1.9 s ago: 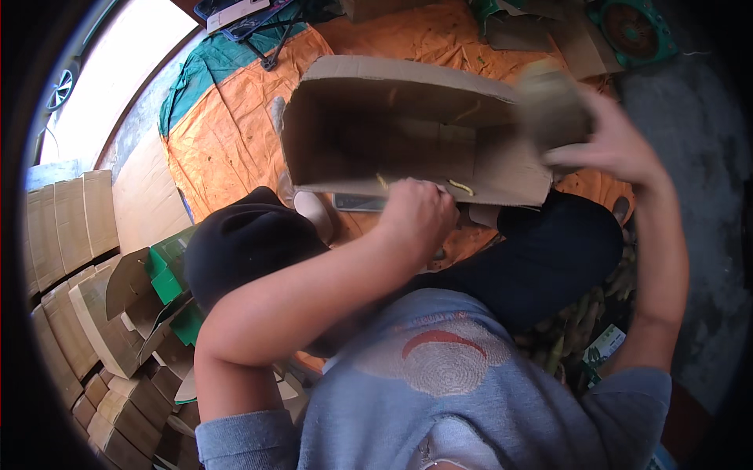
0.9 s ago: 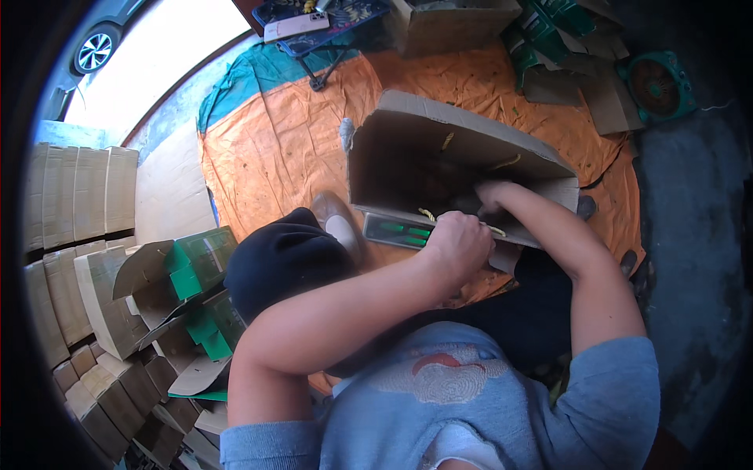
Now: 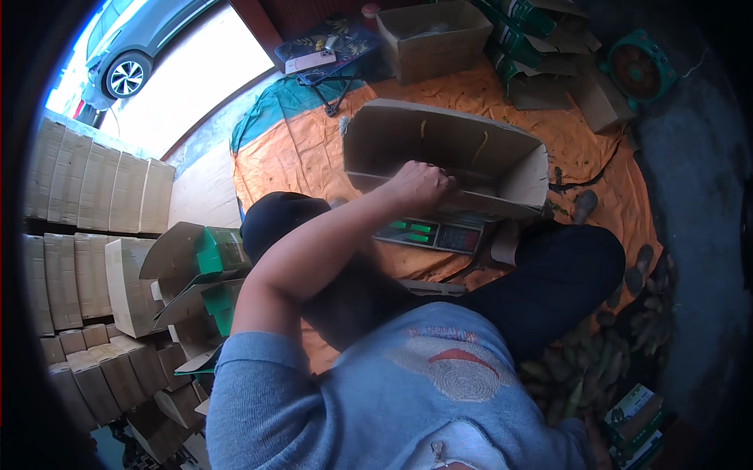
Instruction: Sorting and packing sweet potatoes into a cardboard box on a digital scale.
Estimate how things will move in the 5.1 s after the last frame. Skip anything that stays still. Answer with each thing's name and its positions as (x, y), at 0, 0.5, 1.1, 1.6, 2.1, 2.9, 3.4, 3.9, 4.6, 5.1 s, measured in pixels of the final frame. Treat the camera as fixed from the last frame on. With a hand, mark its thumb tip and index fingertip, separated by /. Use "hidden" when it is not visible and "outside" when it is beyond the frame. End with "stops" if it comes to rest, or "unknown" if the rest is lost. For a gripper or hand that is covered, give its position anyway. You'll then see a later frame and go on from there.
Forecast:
dark brown sweet potato: hidden hidden hidden hidden hidden (448, 172) (475, 176) stops
long tapered green sweet potato: hidden hidden (595, 383) (595, 383) (595, 383) (595, 383) (595, 383) (595, 383) (595, 383) (579, 386)
left hand: (454, 193)/(446, 186) (436, 187)/(445, 179) (427, 180)/(448, 168) (444, 177)/(450, 173) (464, 182)/(462, 174) (442, 208)/(445, 199) (438, 201)/(445, 193) (453, 195)/(461, 185) (444, 157)/(449, 143) (403, 103)/(403, 96)
right hand: (523, 348)/(533, 332) (464, 376)/(472, 366) (500, 359)/(515, 355) (492, 366)/(507, 355) (568, 326)/(584, 321) (455, 175)/(469, 158) (596, 150)/(602, 134) (600, 389)/(605, 380) (559, 374)/(575, 372) (565, 386)/(579, 379)

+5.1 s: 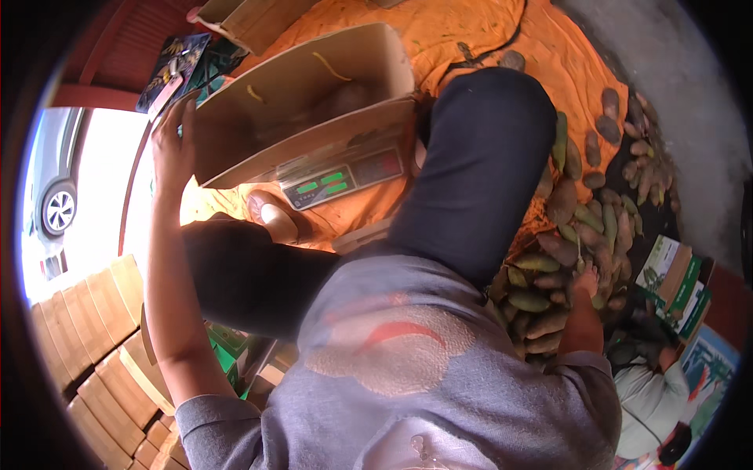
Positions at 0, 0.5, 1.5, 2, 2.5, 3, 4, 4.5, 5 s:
long tapered green sweet potato: (587, 276) (620, 99) (320, 136) stops
olive green sweet potato: hidden hidden hidden hidden hidden hidden hidden (629, 123) (246, 92)
left hand: (188, 104)/(192, 93) (277, 145)/(284, 122) (297, 182)/(286, 156) (218, 123)/(216, 103) (130, 146)/(133, 117) (132, 163)/(135, 156) (133, 156)/(130, 143) (195, 101)/(198, 84) (187, 121)/(202, 107)
right hand: (577, 272)/(589, 259) (650, 114)/(662, 105) (236, 142)/(220, 128) (593, 151)/(589, 150) (472, 286)/(469, 276) (520, 307)/(529, 287) (507, 270)/(523, 255) (631, 119)/(662, 107) (249, 108)/(217, 80)

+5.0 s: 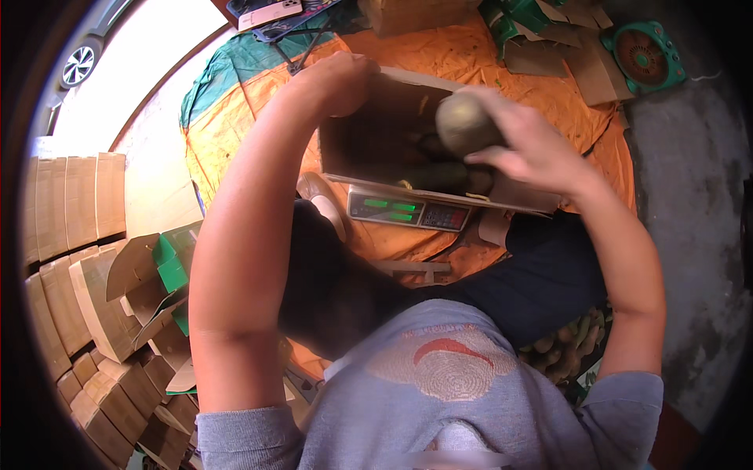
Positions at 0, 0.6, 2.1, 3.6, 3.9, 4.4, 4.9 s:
olive green sweet potato: (467, 123) (409, 135) stops
pinkish sweet potato: hidden hidden hidden (651, 195) (508, 150) (479, 169) (406, 155)
left hand: (353, 80)/(370, 74) (343, 84)/(370, 67) (172, 102)/(181, 75) (424, 214)/(434, 192) (430, 219)/(434, 197) (427, 220)/(426, 205) (431, 221)/(431, 206)
right hand: (477, 153)/(470, 96) (465, 126)/(453, 99) (484, 319)/(492, 301) (639, 211)/(658, 193) (538, 176)/(536, 138) (501, 182)/(497, 158) (463, 136)/(462, 110)

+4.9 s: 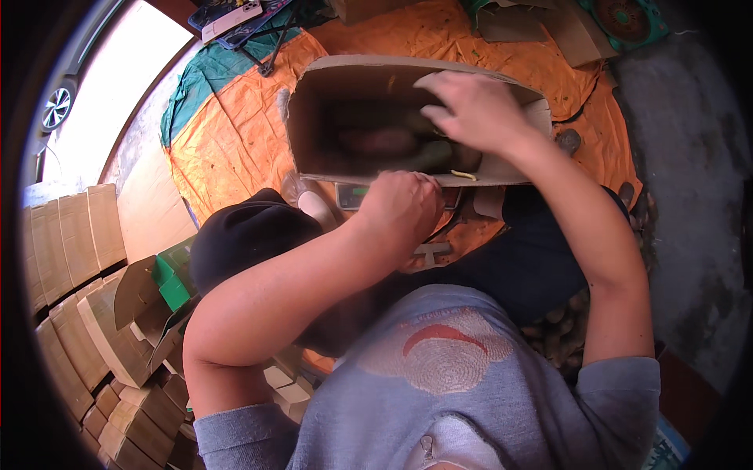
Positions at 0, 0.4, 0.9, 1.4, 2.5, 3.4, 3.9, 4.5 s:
plump green sweet potato: (547, 318) (547, 318) (547, 318) (547, 318) (547, 318) (562, 303) (570, 295) (471, 109)
left hand: (412, 204)/(411, 188) (414, 170)/(436, 153) (234, 45)/(237, 29) (228, 108)/(233, 96) (206, 128)/(208, 122) (198, 94)/(202, 84) (409, 132)/(416, 115) (420, 200)/(419, 185)
right hand: (434, 110)/(429, 83) (667, 207)/(667, 202) (547, 326)/(547, 324) (532, 324)/(532, 325) (515, 287)/(521, 280) (498, 289)/(508, 275) (572, 272)/(586, 274) (508, 133)/(503, 86)

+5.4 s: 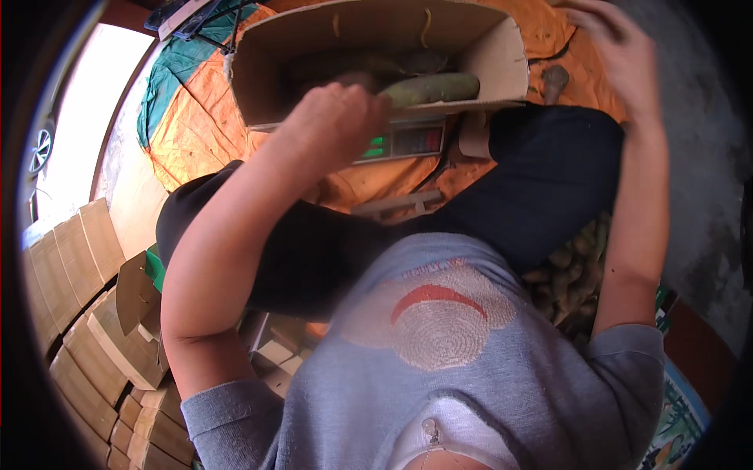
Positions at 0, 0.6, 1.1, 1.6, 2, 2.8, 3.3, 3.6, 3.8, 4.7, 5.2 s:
thick purple-brown sweet potato: hidden hidden hidden hidden hidden (613, 25) (404, 64) (421, 63) stops
left hand: (365, 119)/(376, 97) (339, 64)/(345, 50) (287, 47)/(300, 31) (253, 54)/(263, 38) (272, 37)/(278, 23) (371, 117)/(365, 118) (368, 120)/(371, 124) (360, 109)/(364, 102) (335, 58)/(349, 42) (318, 50)/(318, 38) (332, 20)/(321, 32)
right hand: (579, 21)/(573, 10) (483, 285)/(481, 273) (538, 291)/(547, 295) (533, 298)/(550, 313) (533, 285)/(552, 299) (600, 46)/outside (418, 63)/(385, 33) (574, 17)/outside (641, 60)/(645, 45) (606, 190)/(603, 187) (656, 145)/(661, 135)

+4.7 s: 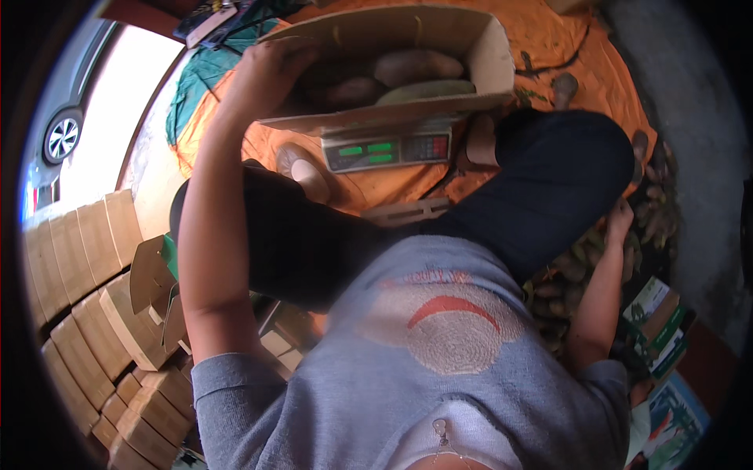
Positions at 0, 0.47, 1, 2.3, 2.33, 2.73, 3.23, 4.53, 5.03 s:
open green and brown carton: hidden (180, 355) (180, 355) (180, 355) (180, 355) (180, 355) (180, 355) (273, 362) (289, 373)
left hand: (311, 53)/(314, 43) (316, 26)/(312, 37) (290, 75)/(299, 40) (442, 224)/(491, 181) (432, 224)/(484, 177) (357, 150)/(428, 95) (356, 154)/(351, 91) (257, 397)/(264, 395) (287, 414)/(290, 418)
right hand: (618, 193)/(615, 192) (664, 137)/(669, 127) (591, 7)/outside (494, 11)/outside (494, 11)/outside (484, 11)/outside (475, 14)/(468, 4) (445, 102)/(428, 93) (446, 100)/(430, 96)

